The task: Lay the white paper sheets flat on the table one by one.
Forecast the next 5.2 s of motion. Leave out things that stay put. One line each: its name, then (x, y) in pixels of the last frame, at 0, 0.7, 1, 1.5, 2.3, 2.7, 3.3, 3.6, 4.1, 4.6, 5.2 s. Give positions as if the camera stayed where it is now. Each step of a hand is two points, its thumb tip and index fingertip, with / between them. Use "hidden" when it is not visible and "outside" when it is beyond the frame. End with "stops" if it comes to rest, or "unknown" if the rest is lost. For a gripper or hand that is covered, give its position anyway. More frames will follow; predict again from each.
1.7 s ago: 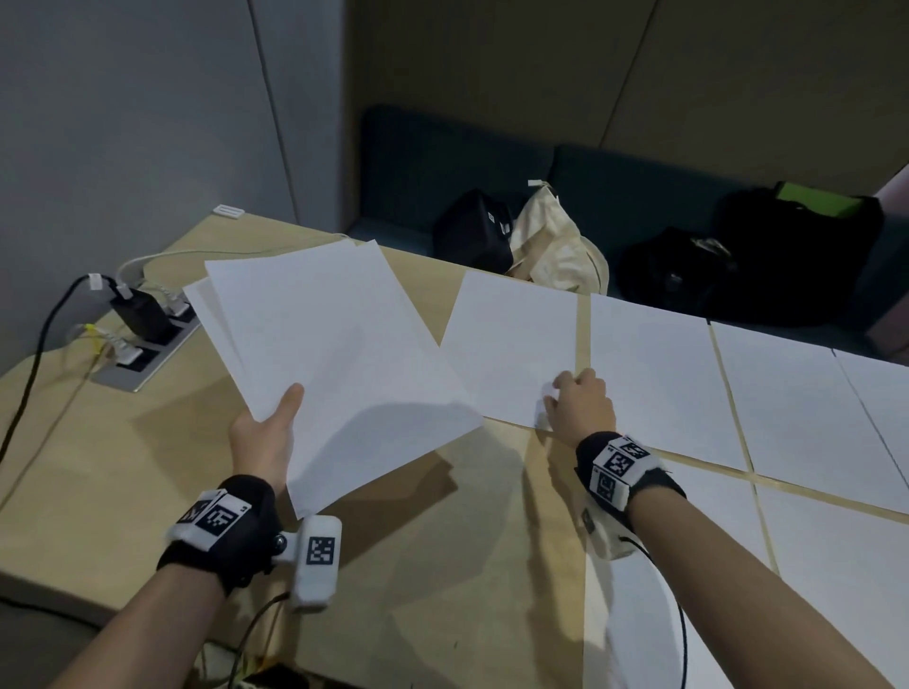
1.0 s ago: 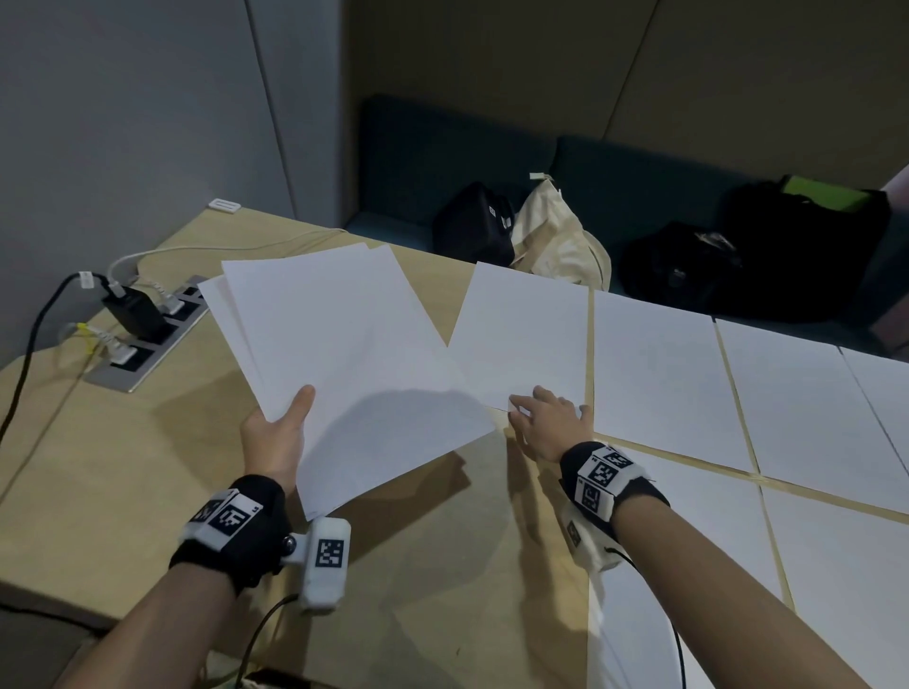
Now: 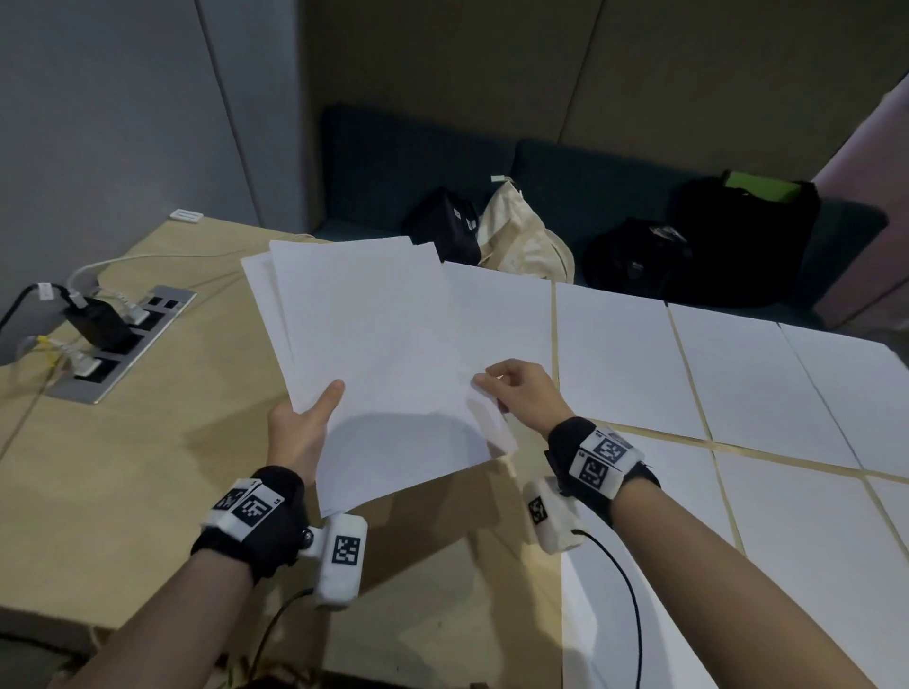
white paper sheet: (376, 367) (453, 402) (461, 430) (437, 410) (461, 503) (442, 554) (444, 555) (452, 531) (453, 527) (455, 528) (470, 542)
white paper sheet: (384, 367) (432, 415) (378, 440) (413, 439) (271, 394) (274, 423) (309, 429) (320, 434) (315, 443) (322, 444) (401, 432)
white paper sheet: (358, 369) (413, 419) (366, 444) (382, 459) (138, 426) (144, 454) (206, 440) (223, 442) (221, 453) (238, 451) (308, 423)
left hand: (338, 381)/(335, 377) (378, 432)/(373, 423) (344, 455)/(337, 447) (363, 476)/(354, 467) (184, 479)/(156, 491) (186, 504)/(162, 506) (227, 487)/(202, 487) (233, 488)/(209, 489) (228, 499)/(206, 498) (236, 492)/(207, 503) (294, 459)/(285, 452)
right hand: (475, 372)/(483, 380) (575, 430)/(571, 442) (584, 455)/(588, 487) (571, 440)/(570, 453) (554, 530)/(571, 559) (552, 570)/(560, 588) (486, 634)/(464, 566) (476, 602)/(467, 538) (480, 594)/(473, 533) (481, 592)/(474, 532) (485, 464)/(504, 477)

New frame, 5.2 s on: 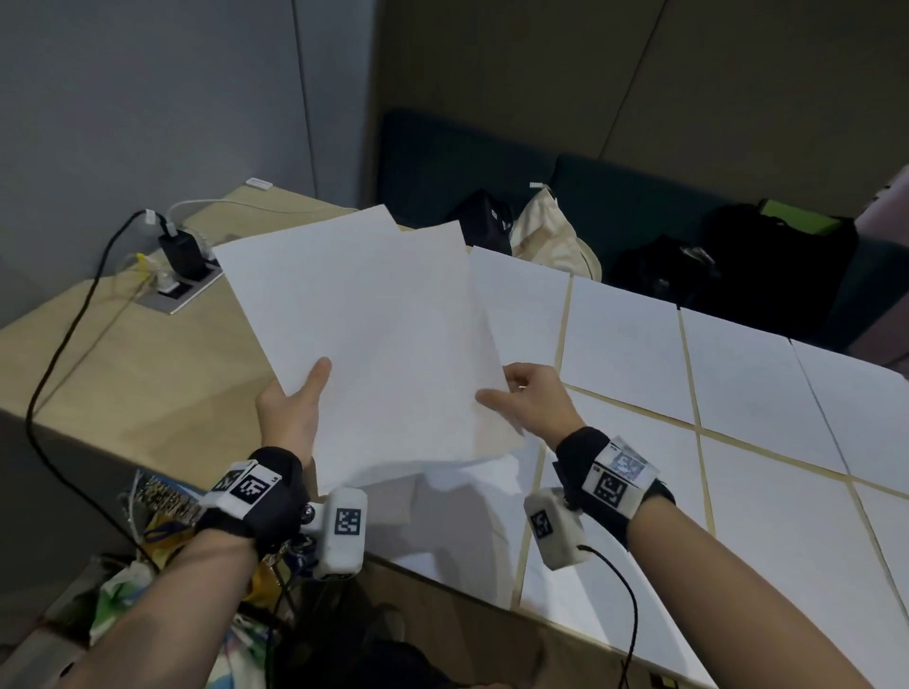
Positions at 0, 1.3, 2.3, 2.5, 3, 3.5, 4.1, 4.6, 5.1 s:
white paper sheet: (412, 352) (409, 287) (371, 266) (377, 263) (382, 267) stops
white paper sheet: (338, 334) (283, 400) (295, 404) stops
left hand: (323, 359)/(317, 358) (216, 389)/(218, 363) (278, 405)/(263, 356) (279, 407)/(263, 357) (284, 408)/(272, 358) (284, 409)/(272, 358) (284, 408)/(272, 358) (265, 395)/(247, 360) (270, 404)/(253, 363)
right hand: (478, 388)/(492, 401) (436, 305)/(445, 308) (393, 325)/(389, 329) (405, 318)/(402, 328) (409, 323)/(405, 334) (409, 327)/(404, 336) (403, 325)/(402, 335) (376, 375)/(386, 359) (375, 382)/(390, 360)

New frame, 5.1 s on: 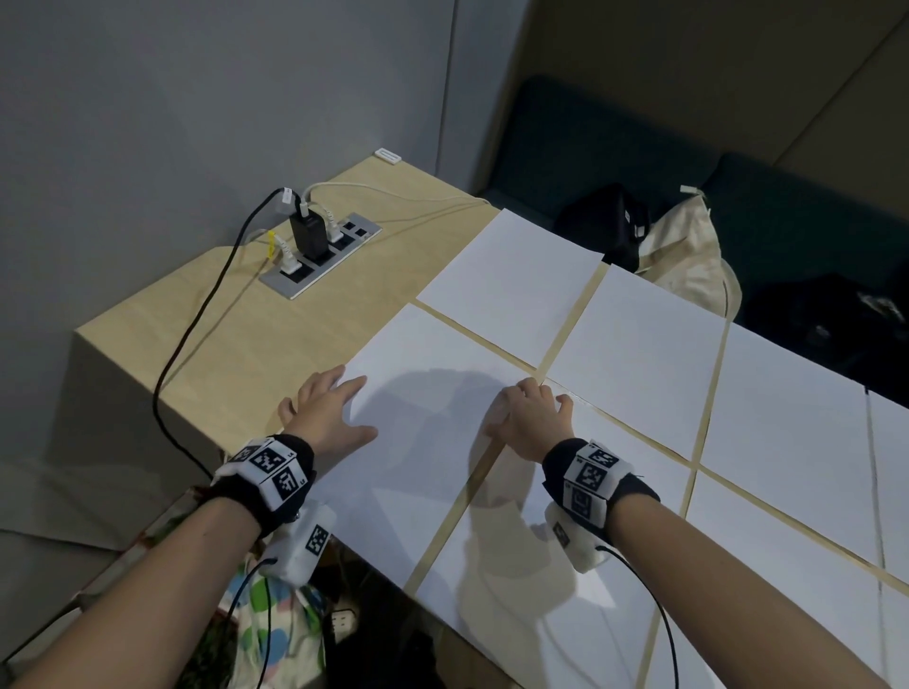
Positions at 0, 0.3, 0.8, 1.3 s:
left hand: (377, 426)/(364, 373) (376, 424)/(364, 371) (378, 413)/(368, 369) (473, 491)/(472, 474)
right hand: (486, 420)/(504, 393) (485, 419)/(505, 394) (499, 417)/(510, 405) (579, 503)/(571, 477)

